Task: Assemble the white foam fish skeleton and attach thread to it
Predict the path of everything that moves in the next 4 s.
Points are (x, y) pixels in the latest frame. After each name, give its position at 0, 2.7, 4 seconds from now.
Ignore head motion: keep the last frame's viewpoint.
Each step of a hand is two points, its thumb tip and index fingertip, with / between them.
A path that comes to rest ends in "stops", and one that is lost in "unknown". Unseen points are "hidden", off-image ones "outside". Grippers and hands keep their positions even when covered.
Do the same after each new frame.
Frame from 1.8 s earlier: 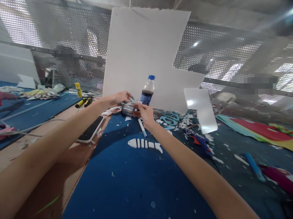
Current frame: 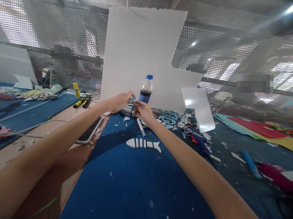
left hand: (130, 101)/(135, 98) (134, 105)/(130, 109) (129, 88)/(128, 94)

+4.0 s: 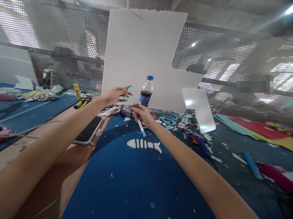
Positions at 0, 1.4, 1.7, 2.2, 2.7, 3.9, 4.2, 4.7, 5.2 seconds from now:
left hand: (129, 89)/(129, 95) (122, 82)/(122, 88) (120, 80)/(120, 84) (119, 78)/(118, 84) (121, 83)/(119, 87) (123, 91)/(121, 94) (126, 92)/(125, 96) (122, 94)/(120, 96) (128, 99)/(125, 103)

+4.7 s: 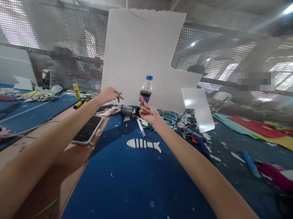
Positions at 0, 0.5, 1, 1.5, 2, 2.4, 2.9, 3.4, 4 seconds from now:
left hand: (121, 94)/(120, 96) (128, 98)/(125, 103) (131, 89)/(131, 97) (135, 98)/(137, 104) (131, 104)/(134, 100) (130, 105)/(132, 100) (131, 104)/(134, 99) (128, 102)/(131, 97) (124, 101)/(128, 97)
right hand: (144, 101)/(140, 99) (127, 112)/(125, 107) (133, 99)/(131, 106) (139, 99)/(135, 103) (134, 105)/(133, 105) (132, 106)/(131, 107) (129, 111)/(128, 111) (128, 112)/(127, 112) (130, 109)/(129, 112)

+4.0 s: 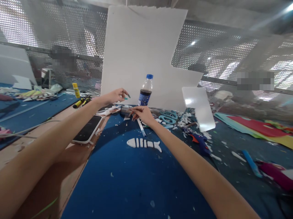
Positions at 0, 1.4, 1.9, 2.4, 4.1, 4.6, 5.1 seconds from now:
dark spool of clear thread: (126, 112) (127, 111) (127, 111) (127, 110) (131, 113) (129, 111) (133, 111)
left hand: (124, 100)/(128, 96) (128, 103)/(132, 99) (128, 103)/(132, 98) (129, 103)/(133, 99) (134, 108)/(132, 111) (129, 98)/(129, 101) (132, 107)/(130, 110)
right hand: (130, 108)/(129, 111) (132, 106)/(130, 106) (134, 106)/(132, 106) unknown

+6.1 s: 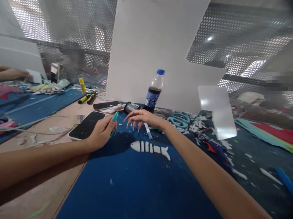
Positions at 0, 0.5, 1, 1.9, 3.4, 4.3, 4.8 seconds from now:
left hand: (115, 119)/(113, 129) (114, 114)/(112, 125) (112, 122)/(113, 132) (118, 134)/(117, 143) (118, 122)/(119, 121) (120, 126)/(115, 134) (121, 127)/(116, 135)
right hand: (131, 118)/(126, 120) (133, 111)/(135, 119) (136, 110)/(140, 117) (134, 111)/(144, 113) (129, 117)/(143, 116) (134, 120)/(138, 121) (133, 118)/(138, 120)

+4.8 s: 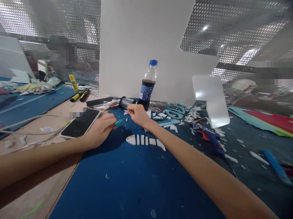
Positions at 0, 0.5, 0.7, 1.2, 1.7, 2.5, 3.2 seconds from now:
light blue scissors: (167, 109) (167, 109) (167, 109) (167, 106) (180, 87) (115, 141) (123, 139)
left hand: (115, 122)/(110, 130) (113, 117)/(110, 125) (113, 117)/(110, 125) (113, 117)/(111, 125) (112, 115)/(109, 124) (107, 111)/(109, 118) (112, 115)/(112, 123)
right hand: (128, 113)/(132, 114) (174, 105)/(173, 102) (170, 107)/(171, 105) (170, 105)/(171, 102) (188, 89)/(195, 90) (136, 136)/(134, 165) (129, 135)/(130, 158)

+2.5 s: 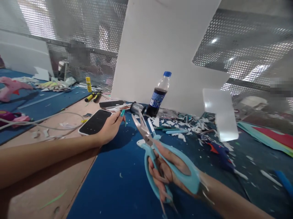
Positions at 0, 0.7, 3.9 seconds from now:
left hand: (122, 114)/(123, 121) (127, 119)/(125, 126) (127, 120)/(125, 126)
right hand: (156, 141)/(150, 167) (144, 139)/(143, 161) unknown

